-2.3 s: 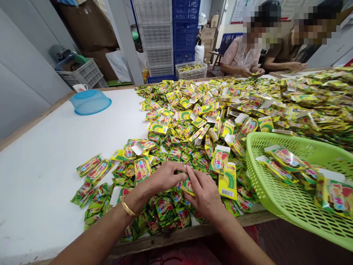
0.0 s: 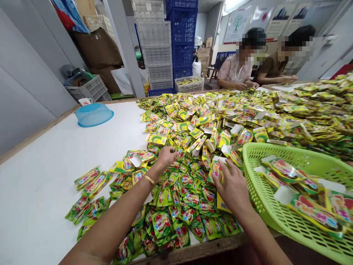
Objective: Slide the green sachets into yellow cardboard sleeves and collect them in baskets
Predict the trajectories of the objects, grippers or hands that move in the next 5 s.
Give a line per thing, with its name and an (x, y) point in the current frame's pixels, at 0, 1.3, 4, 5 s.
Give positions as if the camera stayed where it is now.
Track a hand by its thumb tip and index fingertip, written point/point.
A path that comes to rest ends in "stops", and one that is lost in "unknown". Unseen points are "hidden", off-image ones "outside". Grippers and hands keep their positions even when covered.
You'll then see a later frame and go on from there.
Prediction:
yellow cardboard sleeve: (217, 170) (189, 191) (182, 191) (325, 204)
yellow cardboard sleeve: (223, 202) (223, 202) (223, 202) (226, 188)
green sachet: (178, 155) (177, 175) (176, 181) hidden
left hand: (178, 152)/(172, 154) (177, 173)/(168, 175) (176, 185)/(175, 186) (190, 153)/(192, 144)
right hand: (215, 172)/(219, 161) (189, 198)/(189, 178) (177, 200)/(185, 179) (217, 188)/(224, 175)

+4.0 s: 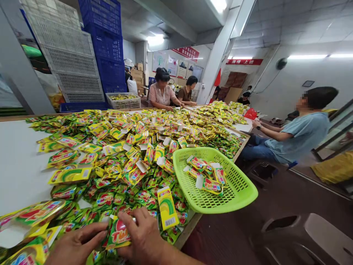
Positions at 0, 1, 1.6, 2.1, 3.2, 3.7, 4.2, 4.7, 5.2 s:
yellow cardboard sleeve: (119, 232) (213, 180) stops
yellow cardboard sleeve: (167, 208) (163, 198) (161, 202) (161, 204) hidden (135, 226) (135, 220) (133, 227) (125, 240)
yellow cardboard sleeve: (136, 174) (137, 174) (143, 191) stops
yellow-green sachet: hidden hidden hidden (99, 193) hidden hidden hidden (121, 218) (120, 223)
left hand: (105, 231)/(106, 231) (125, 178)/(127, 167) (113, 179)/(114, 176) (99, 194)/(86, 204) unknown
right hand: (109, 252)/(119, 214) (155, 204)/(160, 187) (156, 211)/(157, 193) (155, 212)/(157, 193) unknown

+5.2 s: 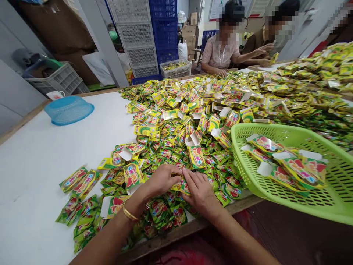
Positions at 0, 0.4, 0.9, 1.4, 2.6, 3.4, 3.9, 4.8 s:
yellow cardboard sleeve: (183, 185) (185, 184) (189, 185) (267, 149) (273, 153) stops
yellow cardboard sleeve: (196, 155) (196, 155) (196, 155) (196, 155) (190, 162) (189, 168) (191, 167) (186, 167)
yellow-green sachet: hidden hidden hidden hidden (171, 144) (180, 157) (182, 155) (181, 161)
left hand: (181, 177)/(187, 180) (181, 178)/(179, 182) (184, 183)/(179, 189) (175, 155)/(180, 152) (170, 144)/(168, 145) (183, 157)/(180, 156) (183, 156)/(181, 158) (180, 162)/(172, 167)
right hand: (183, 189)/(183, 169) (183, 187)/(186, 166) (185, 190)/(188, 169) (246, 154)/(281, 135) (192, 169)/(193, 155) (188, 172)/(189, 155) (188, 169)/(192, 151) unknown

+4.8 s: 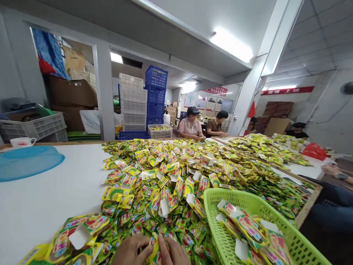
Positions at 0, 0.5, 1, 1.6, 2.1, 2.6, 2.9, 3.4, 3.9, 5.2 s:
yellow cardboard sleeve: (157, 252) (155, 258) (153, 263) outside (167, 261) hidden hidden hidden hidden hidden
yellow cardboard sleeve: outside outside outside outside outside outside (101, 248) outside outside outside

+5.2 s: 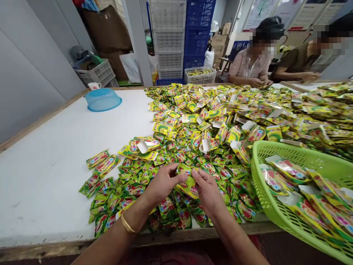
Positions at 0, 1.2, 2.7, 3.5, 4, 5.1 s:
yellow cardboard sleeve: (190, 189) (190, 179) (193, 180) (219, 181) hidden (299, 207)
yellow cardboard sleeve: (148, 146) (148, 146) (148, 146) (148, 146) (157, 147) (202, 180)
green sachet: (185, 174) (180, 164) hidden hidden hidden hidden
left hand: (189, 177)/(187, 174) (183, 165)/(183, 162) (186, 175)/(179, 180) (206, 180)/(213, 182) (155, 155)/(156, 144) (167, 140)/(166, 147)
right hand: (191, 171)/(191, 180) (190, 182)/(188, 162) (192, 185)/(195, 168) (220, 185)/(229, 166) unknown

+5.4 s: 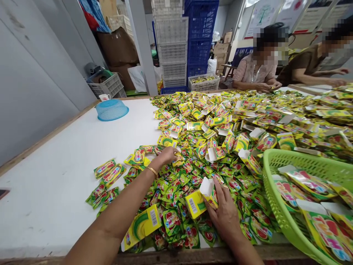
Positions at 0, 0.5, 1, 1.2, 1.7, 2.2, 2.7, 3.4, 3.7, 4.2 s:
yellow-green sachet: (178, 155) (178, 159) (195, 172) (200, 174) (197, 183) (194, 166) (194, 172) (195, 178) (194, 181) (196, 184)
left hand: (175, 160)/(176, 160) (176, 164)/(177, 162) (195, 173)/(192, 172) (198, 177)/(198, 174) (200, 186)/(194, 189) (195, 166)/(192, 163) (197, 176)/(194, 164) (197, 175)/(200, 175) (199, 181)/(206, 182) (201, 185)/(203, 191)
right hand: (206, 197)/(215, 178) (205, 197)/(216, 178) (200, 192)/(205, 174) (198, 192)/(206, 174) (200, 194)/(205, 175) (199, 190)/(209, 171) (197, 189)/(204, 173) (196, 189)/(203, 171) (195, 194)/(201, 173) (196, 197)/(205, 175)

